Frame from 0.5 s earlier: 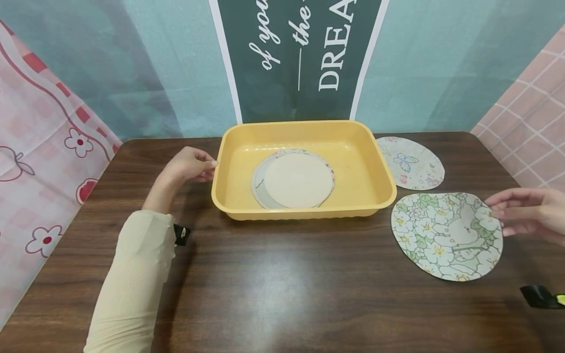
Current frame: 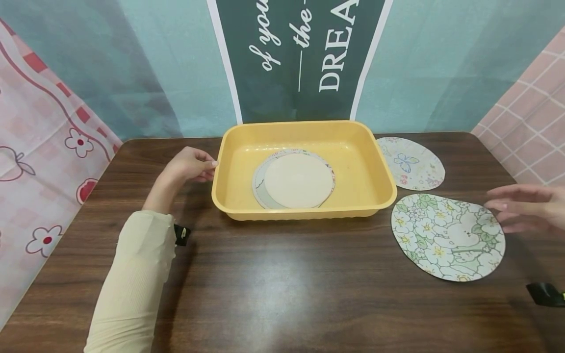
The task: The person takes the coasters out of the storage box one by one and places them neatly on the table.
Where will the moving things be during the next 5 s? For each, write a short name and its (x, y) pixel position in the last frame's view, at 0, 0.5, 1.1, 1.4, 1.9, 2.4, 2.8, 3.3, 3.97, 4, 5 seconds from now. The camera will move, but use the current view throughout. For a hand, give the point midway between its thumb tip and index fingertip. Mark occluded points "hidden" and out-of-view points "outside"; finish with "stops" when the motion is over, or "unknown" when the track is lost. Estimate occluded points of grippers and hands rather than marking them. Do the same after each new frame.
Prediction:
green floral round coaster: (448, 237) (434, 242) stops
right hand: (506, 200) (500, 192) (475, 192) (468, 191) (455, 184) (425, 169) (407, 162) (398, 157) (389, 151) (388, 151) (373, 144)

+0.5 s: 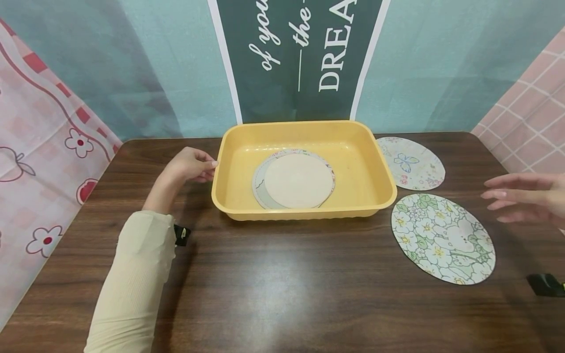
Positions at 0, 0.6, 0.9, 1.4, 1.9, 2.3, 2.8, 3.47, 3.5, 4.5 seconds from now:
right hand: (503, 188) (478, 188) (471, 186) (458, 179) (427, 164) (409, 157) (399, 152) (390, 146) (389, 146) (373, 140)

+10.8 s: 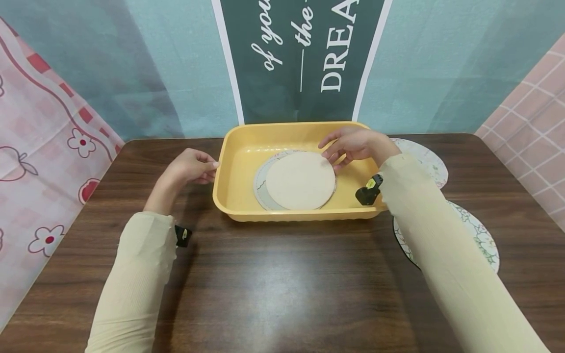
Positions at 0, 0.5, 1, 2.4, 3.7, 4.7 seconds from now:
plain cream round coaster: (301, 180) (300, 180) (300, 179) (304, 173) (339, 147) (368, 130)
right hand: (327, 152) (326, 152) (325, 152) (327, 145) (362, 116) (397, 100)

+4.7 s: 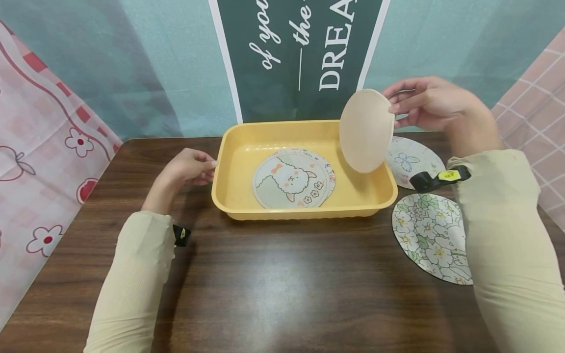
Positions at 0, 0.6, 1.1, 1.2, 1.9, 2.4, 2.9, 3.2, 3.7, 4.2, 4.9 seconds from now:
plain cream round coaster: (366, 130) (397, 123) (405, 125) (405, 126) (401, 128) (396, 135) (399, 141) (405, 140) (423, 127) (439, 121) (465, 125)
right hand: (395, 101) (432, 93) (443, 95) (443, 96) (439, 97) (435, 103) (438, 108) (445, 105) (467, 90) (485, 83) (512, 91)

